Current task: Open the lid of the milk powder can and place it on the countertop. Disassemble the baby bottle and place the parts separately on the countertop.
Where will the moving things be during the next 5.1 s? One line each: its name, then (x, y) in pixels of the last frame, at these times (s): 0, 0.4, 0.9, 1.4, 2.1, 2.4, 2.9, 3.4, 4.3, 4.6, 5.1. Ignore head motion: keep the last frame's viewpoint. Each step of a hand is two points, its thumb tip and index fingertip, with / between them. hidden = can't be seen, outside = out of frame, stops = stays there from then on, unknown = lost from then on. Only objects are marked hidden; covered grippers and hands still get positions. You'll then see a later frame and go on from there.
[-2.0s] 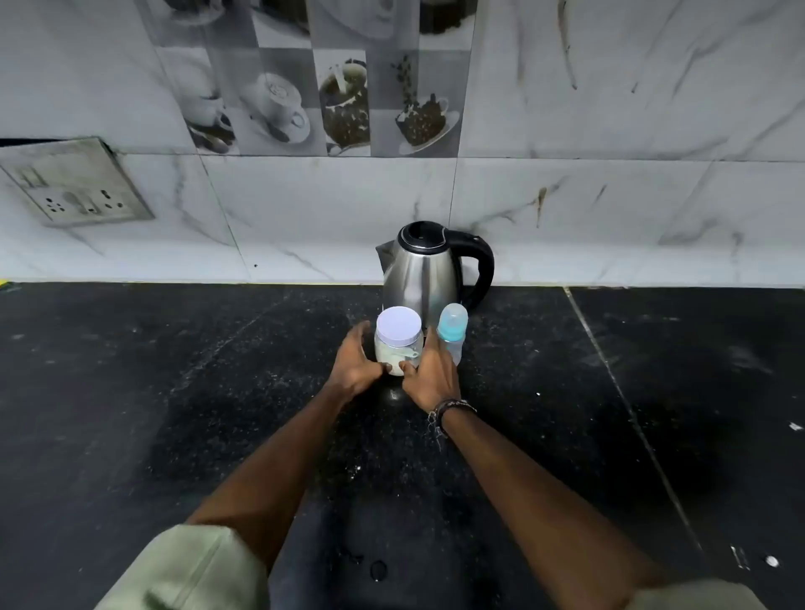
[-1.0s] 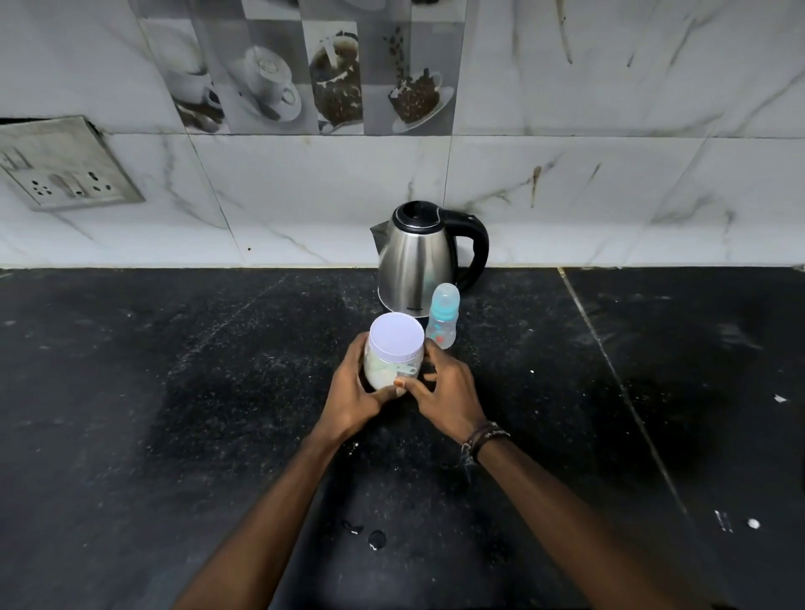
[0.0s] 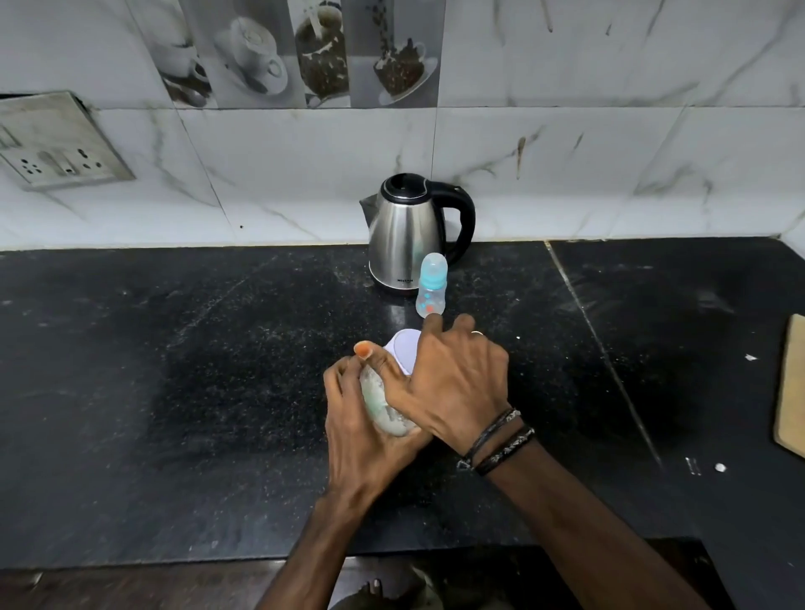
clear milk powder jar: (384, 402) (372, 398) (365, 408) (359, 411) (359, 421) (360, 423) (326, 395) (299, 415) stops
lavender jar lid: (402, 348) (386, 345) (370, 363) (362, 372) (355, 364) (358, 374) (390, 353) (375, 412) (366, 421) stops
pale green measuring spoon: hidden hidden hidden hidden hidden hidden (342, 388) (311, 417) (310, 420) hidden hidden
left hand: (436, 421)/(373, 356) (411, 412)/(379, 363) (396, 428)/(366, 362) (386, 435)/(357, 355) (392, 439)/(360, 367) (392, 445)/(357, 368) (365, 432)/(317, 362) (335, 448)/(295, 387) (327, 434)/(256, 383) (349, 392)/(280, 353) (429, 326)/(395, 292)
right hand: (362, 347)/(434, 316) (357, 351)/(411, 357) (369, 387)/(335, 319) (363, 404)/(313, 350) (315, 388)/(333, 311) (332, 383)/(339, 352) (383, 377)/(401, 342) (378, 446)/(385, 436) (364, 431)/(380, 418) (401, 394)/(401, 395) (451, 332)/(452, 328)

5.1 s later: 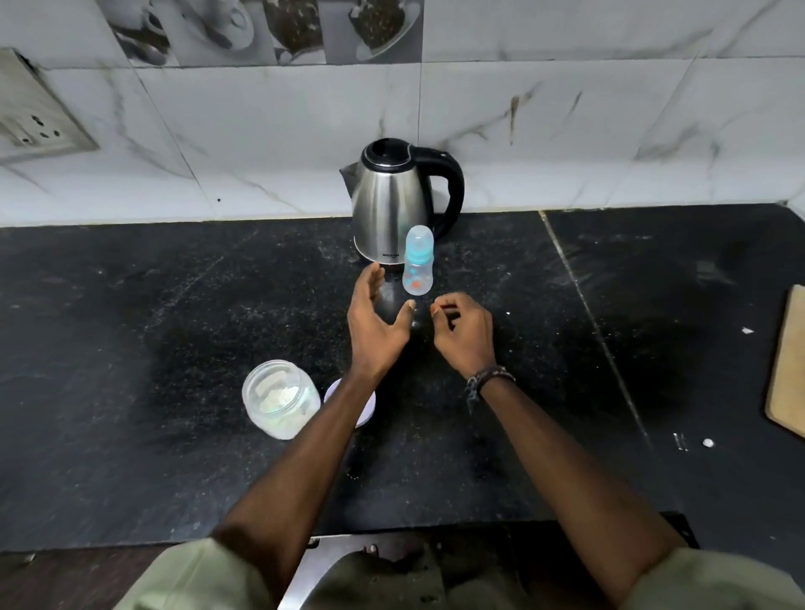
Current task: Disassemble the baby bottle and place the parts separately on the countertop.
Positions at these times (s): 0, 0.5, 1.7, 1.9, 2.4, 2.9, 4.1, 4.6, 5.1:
clear baby bottle body: (418, 278) (415, 278) (434, 409) (435, 425) (410, 440) (400, 439) (395, 421) (369, 390) (379, 413)
clear dome bottle cap: (420, 239) (419, 240) (448, 356) (442, 365) (449, 376) (444, 332) (436, 347) hidden hidden
turquoise bottle ring with nipple: (419, 254) (420, 255) (430, 384) (426, 392) (414, 412) (402, 410) (397, 393) (379, 356) (389, 373)
left hand: (411, 304)/(376, 268) (424, 287)/(398, 262) (461, 400)/(429, 373) (460, 414)/(418, 368) (433, 454)/(419, 441) (422, 448)/(414, 429) (422, 425)/(410, 397) (397, 376)/(385, 374) (419, 420)/(408, 409)
right hand: (435, 310)/(437, 306) (412, 263)/(438, 232) (408, 350)/(452, 346) (403, 354)/(449, 357) (409, 368)/(417, 357) (430, 345)/(441, 307) (430, 368)/(449, 315) (346, 357)/(405, 357) (355, 379)/(399, 368)

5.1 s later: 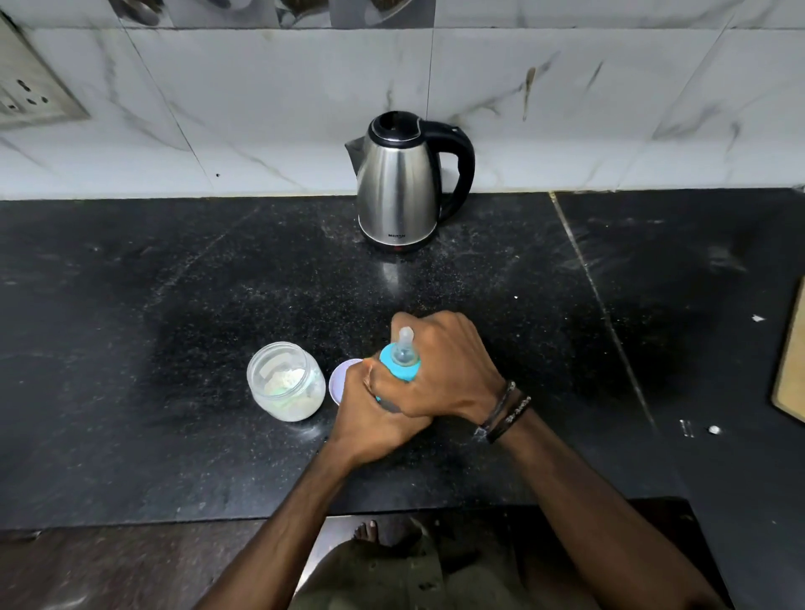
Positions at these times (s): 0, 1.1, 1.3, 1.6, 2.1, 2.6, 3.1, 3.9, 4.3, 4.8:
clear baby bottle body: (389, 397) (384, 388) (390, 392) (388, 392) (392, 392) (398, 384) (404, 384) (415, 380) (427, 384) (432, 384)
turquoise bottle ring with nipple: (401, 357) (394, 350) (396, 348) (396, 352) (402, 356) (434, 339) (497, 337) (488, 344) stops
left hand: (429, 405)/(418, 393) (418, 385)/(413, 368) (417, 385)/(422, 348) (422, 385)/(416, 368) (430, 392)/(418, 376) (426, 397)/(412, 374) (431, 393)/(413, 384) (457, 394)/(422, 365) (454, 394)/(429, 360) (456, 399)/(431, 359)
right hand: (365, 363)/(410, 352) (381, 382)/(405, 287) (367, 380)/(406, 289) (376, 383)/(410, 281) (399, 388)/(414, 284) (413, 372)/(444, 279) (483, 364)/(507, 304) (476, 375)/(497, 313) (480, 367)/(505, 305) (478, 351)/(500, 302)

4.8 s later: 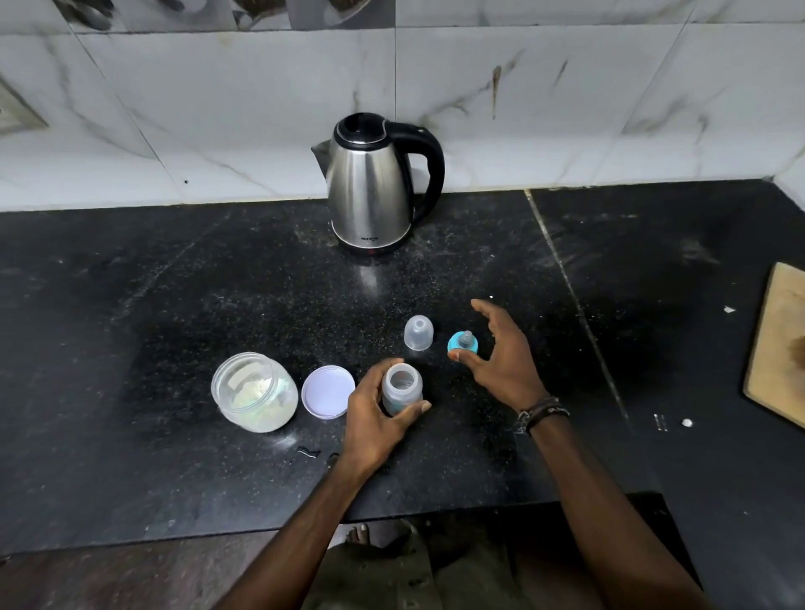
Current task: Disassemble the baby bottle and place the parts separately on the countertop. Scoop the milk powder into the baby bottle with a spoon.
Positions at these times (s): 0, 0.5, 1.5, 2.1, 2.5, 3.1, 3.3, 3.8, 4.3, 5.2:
clear milk powder jar: (255, 392) (255, 392) (245, 394) (248, 383) (266, 375) (252, 374) (255, 375) (266, 371) (280, 369) (284, 374)
clear baby bottle body: (402, 390) (368, 408) stops
pale green measuring spoon: hidden hidden (260, 395) (262, 378) (284, 375) (243, 382) (247, 384) (260, 388) (264, 383) (272, 393)
left hand: (428, 403)/(402, 363) (431, 417)/(359, 335) (292, 432)/(213, 360) (279, 401)/(230, 349) (292, 393)/(242, 345) (288, 390)/(220, 341) (294, 392)/(229, 345) (306, 389)/(243, 339) (318, 386)/(255, 339) (322, 393)/(262, 344)
right hand: (451, 353)/(472, 303) (458, 314)/(464, 299) (267, 385)/(270, 351) (269, 383)/(259, 357) (282, 385)/(299, 377) (250, 377)/(268, 384) (253, 380)/(270, 388) (261, 386)/(283, 391) (278, 374)/(296, 384) (290, 390)/(303, 393)

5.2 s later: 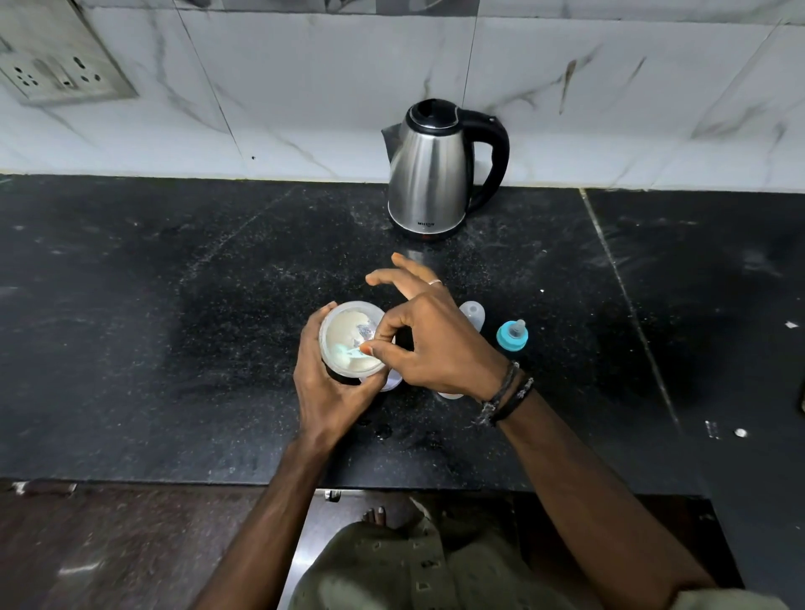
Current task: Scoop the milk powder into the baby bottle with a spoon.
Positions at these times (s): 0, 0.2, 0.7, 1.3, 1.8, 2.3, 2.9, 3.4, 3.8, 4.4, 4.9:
clear milk powder jar: (352, 340) (353, 340) (357, 343) (351, 346) (338, 353) (318, 369) stops
clear baby bottle body: (450, 394) (450, 394) (450, 394) (450, 394) (450, 394) (450, 394) (450, 394) (450, 394) (474, 370) (460, 343) (457, 342)
pale green measuring spoon: (348, 353) (348, 356) (357, 354) (344, 357) (349, 343) (358, 328) (378, 315) (454, 304) (483, 314) (480, 334) (462, 335)
left hand: (386, 361)/(333, 310) (387, 361)/(336, 309) (390, 367)/(336, 312) (385, 370)/(332, 316) (372, 375)/(317, 328) (359, 384)/(304, 342) (377, 378)/(270, 331) (479, 381)/(414, 323) (479, 383)/(454, 354) (457, 353)/(441, 321) (462, 354)/(443, 318)
right hand: (366, 352)/(378, 356) (365, 351)/(377, 355) (365, 351)/(382, 362) (365, 347)/(375, 356) (382, 329)/(388, 340) (397, 318)/(391, 327) (420, 313)/(412, 321) (497, 308)/(483, 309) (523, 319)/(510, 325) (509, 327)/(506, 335) (468, 346)/(476, 350)

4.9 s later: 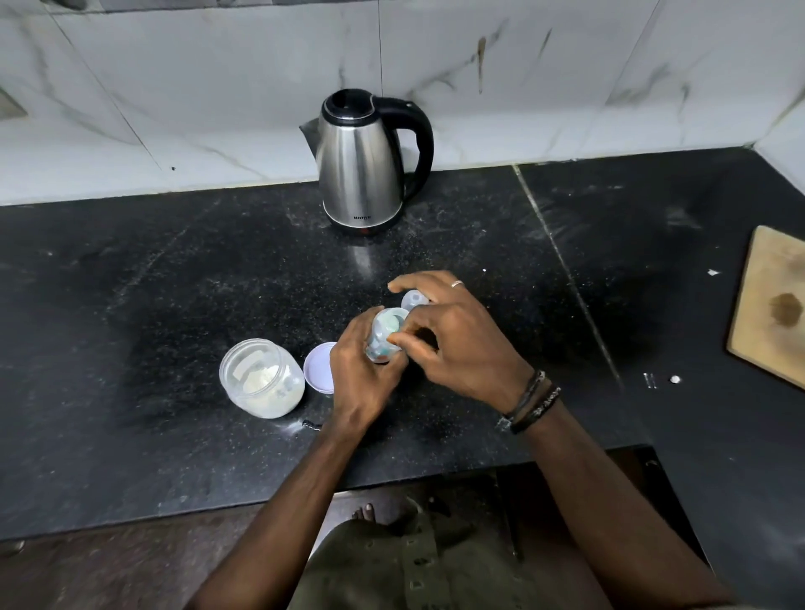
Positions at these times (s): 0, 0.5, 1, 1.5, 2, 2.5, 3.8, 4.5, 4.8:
clear baby bottle body: (385, 335) (384, 338) (391, 343) (413, 361) stops
pale green measuring spoon: (394, 326) (394, 330) (407, 328) (434, 314) (427, 318) (381, 294) (257, 379) hidden hidden
left hand: (405, 344)/(382, 310) (403, 347)/(378, 314) (414, 353)/(389, 321) (437, 379)/(411, 345) (446, 389)/(402, 338) (392, 364)/(307, 299) (301, 395)/(229, 350) (382, 358)/(295, 288) (447, 392)/(382, 313)
right hand: (399, 336)/(409, 339) (404, 337)/(417, 346) (428, 315)/(435, 323) (469, 293)/(465, 308) (462, 295)/(458, 313) (421, 269)/(415, 290) (249, 359)/(255, 350) (348, 224)/(357, 265) (414, 223)/(410, 257)

